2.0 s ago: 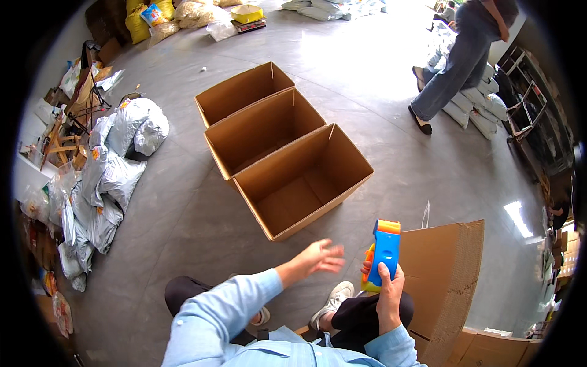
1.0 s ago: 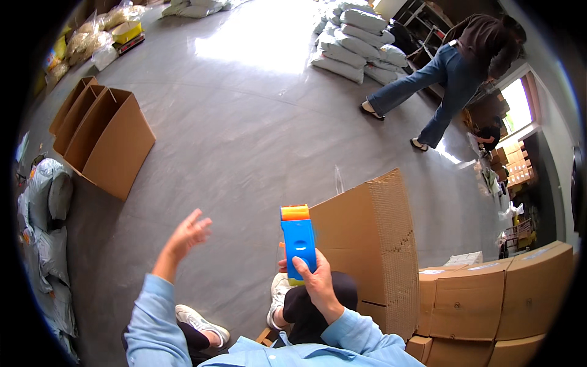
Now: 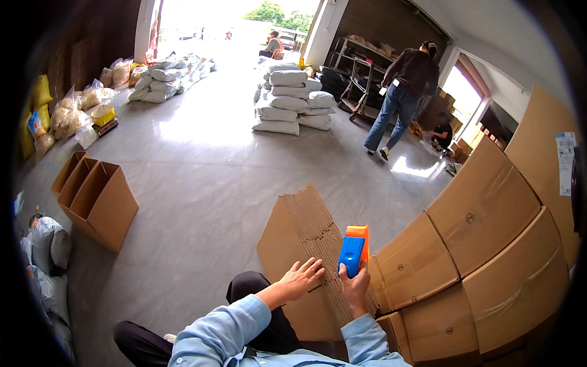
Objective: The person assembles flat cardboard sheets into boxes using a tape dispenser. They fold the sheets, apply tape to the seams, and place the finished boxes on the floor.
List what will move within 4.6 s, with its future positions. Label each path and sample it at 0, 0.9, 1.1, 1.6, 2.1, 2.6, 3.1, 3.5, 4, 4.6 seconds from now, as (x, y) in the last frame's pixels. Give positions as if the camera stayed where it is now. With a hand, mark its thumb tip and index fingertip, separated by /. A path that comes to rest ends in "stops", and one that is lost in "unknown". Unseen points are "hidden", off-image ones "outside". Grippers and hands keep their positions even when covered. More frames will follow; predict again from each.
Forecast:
blue and orange tape dispenser: (353, 251) (326, 256) (333, 253) (246, 235) (188, 306) (187, 314) (187, 315) (191, 306) (193, 294) (171, 252)
brown cardboard box: (292, 266) (268, 279) (249, 274) (139, 261) (170, 335) (167, 331) (166, 335) (164, 334) (149, 326) (171, 312)
left hand: (305, 286)/(324, 268) (282, 286)/(283, 284) (251, 256)/(251, 256) (130, 250)/(131, 250) (160, 312)/(157, 301) (115, 285)/(117, 283) (112, 297)/(108, 294) (124, 302)/(111, 297) (122, 316)/(117, 308) (189, 338)/(176, 330)
right hand: (341, 265)/(353, 265) (316, 272)/(332, 266) (328, 266)/(332, 256) (243, 262)/(245, 243) (192, 335)/(201, 310) (190, 342)/(200, 320) (190, 341)/(196, 317) (195, 330)/(204, 313) (196, 319)/(206, 298) (172, 277)/(181, 249)

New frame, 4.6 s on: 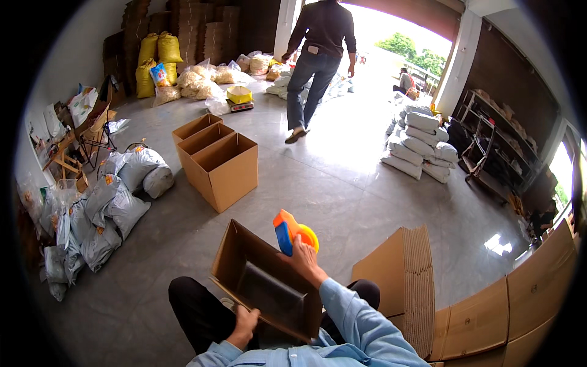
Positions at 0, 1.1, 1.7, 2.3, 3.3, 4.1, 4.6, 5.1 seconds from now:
blue and orange tape dispenser: (290, 234) (288, 287) (292, 275) (317, 254) (307, 276) (275, 282) stops
brown cardboard box: (268, 280) (270, 293) (280, 296) (277, 296) stops
left hand: (255, 310)/(246, 298) (250, 296)/(240, 288) (249, 303)/(244, 287) (253, 285)/(235, 258) (244, 267)/(238, 261) (244, 267)/(234, 261) (252, 262)/(256, 270) (250, 261)/(253, 267)
right hand: (279, 255)/(300, 236) (283, 307)/(299, 297) (300, 280)/(294, 279) (320, 258)/(314, 260) (306, 281)/(303, 278) (286, 279)/(287, 287) (286, 282)/(287, 289) (282, 284)/(280, 288)

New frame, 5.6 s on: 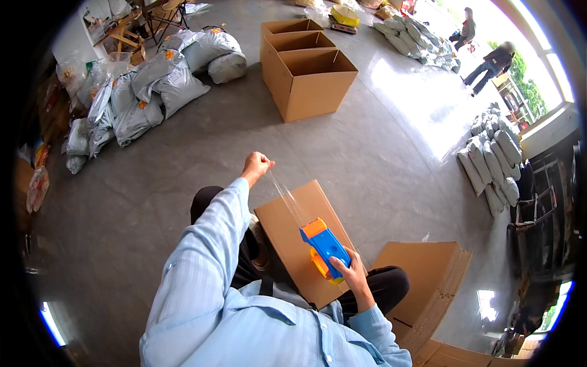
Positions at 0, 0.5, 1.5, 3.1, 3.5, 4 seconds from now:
blue and orange tape dispenser: (325, 250) (325, 250) (346, 297) (342, 252) (337, 250) (351, 256)
brown cardboard box: (307, 241) (312, 243) (316, 244) (283, 186) (278, 185) (300, 210)
left hand: (270, 163)/(269, 168) (290, 201)/(283, 202) (299, 186)/(288, 192) (311, 209)/(298, 178) (257, 137)/(242, 120) (277, 174)/(265, 165)
right hand: (331, 259)/(330, 253) (330, 259)/(329, 255) (349, 309)/(353, 304) (345, 243)/(337, 247) (338, 242)/(333, 245) (355, 244)/(348, 249)

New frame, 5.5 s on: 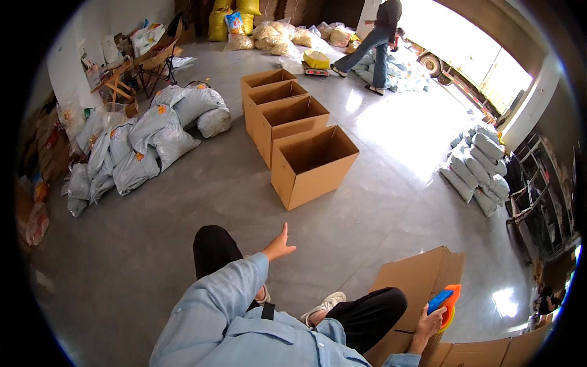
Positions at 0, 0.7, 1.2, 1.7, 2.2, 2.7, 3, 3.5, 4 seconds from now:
blue and orange tape dispenser: (443, 304) (427, 307) (426, 306) (435, 310) (475, 308) (401, 236) (315, 253) (314, 257) (323, 252)
brown cardboard box: (411, 294) (411, 294) (400, 300) (393, 297) (374, 237) (281, 228) (273, 248) (272, 262) (272, 248)
left hand: (295, 249)/(283, 223) (369, 265)/(382, 246) (390, 297)/(415, 295) (402, 301)/(403, 301) (389, 233)/(388, 234) (281, 215)/(286, 218) (266, 228)/(273, 226) (244, 204)/(233, 198) (245, 207)/(232, 200)
right hand: (428, 305)/(442, 307) (409, 311)/(423, 313) (408, 310)/(424, 312) (427, 315)/(431, 316) (457, 320)/(470, 311) (384, 257)/(399, 247) (303, 275)/(325, 258) (302, 278)/(320, 263) (312, 269)/(332, 258)

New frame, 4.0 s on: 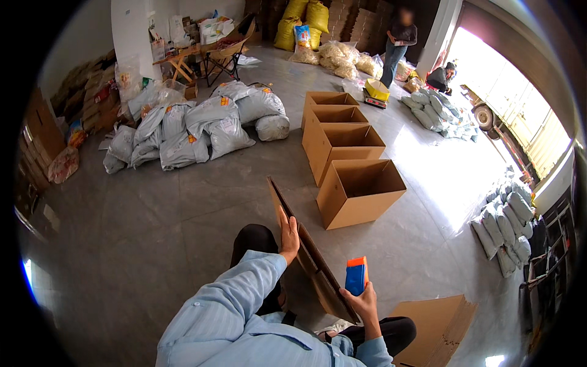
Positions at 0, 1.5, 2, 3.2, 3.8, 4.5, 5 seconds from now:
blue and orange tape dispenser: (356, 277) (405, 282) (365, 287) (372, 285) (369, 284) (338, 272) (334, 267)
brown cardboard box: (314, 261) (340, 276) (340, 285) (336, 288) (332, 287) stops
left hand: (293, 217)/(281, 207) (314, 234)/(316, 222) (313, 276)/(314, 256) (318, 263)/(312, 236) (320, 252)/(314, 239) stops
right hand: (342, 290)/(362, 285) (381, 294)/(407, 291) (347, 303)/(366, 298) (370, 293)/(370, 289) (361, 291)/(363, 288) (351, 274)/(348, 276) (345, 270)/(340, 275)

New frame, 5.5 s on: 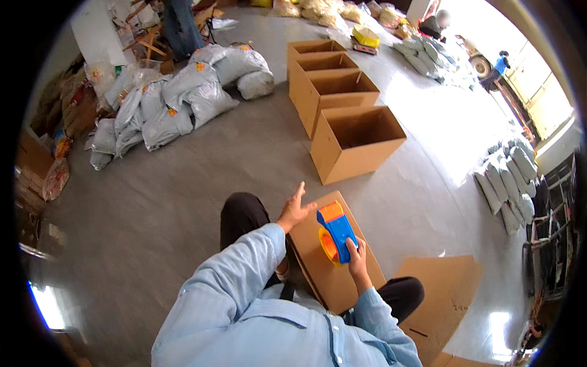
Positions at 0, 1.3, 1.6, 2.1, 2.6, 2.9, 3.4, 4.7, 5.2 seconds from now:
blue and orange tape dispenser: (337, 232) (335, 233) (334, 232) (341, 252) (346, 253) (348, 250) (347, 249) (362, 268) (361, 262)
brown cardboard box: (332, 253) (332, 253) (332, 253) (332, 253) (332, 253) (333, 251) (325, 253) (344, 233) (337, 214)
left hand: (317, 205)/(304, 183) (321, 196)/(323, 207) (317, 195)/(316, 196) (300, 189)/(298, 189) (315, 215)/(309, 209) (320, 210)/(313, 213) (327, 198)/(318, 208) (311, 196)/(306, 174) (314, 207)/(309, 181)
right hand: (348, 240)/(347, 236) (346, 239)/(341, 238) (342, 243)/(340, 240) (347, 261)/(348, 259) (352, 258)/(352, 257) (356, 253)/(357, 257) (358, 251)/(360, 252) (367, 273)/(371, 276) (370, 272)/(368, 269)

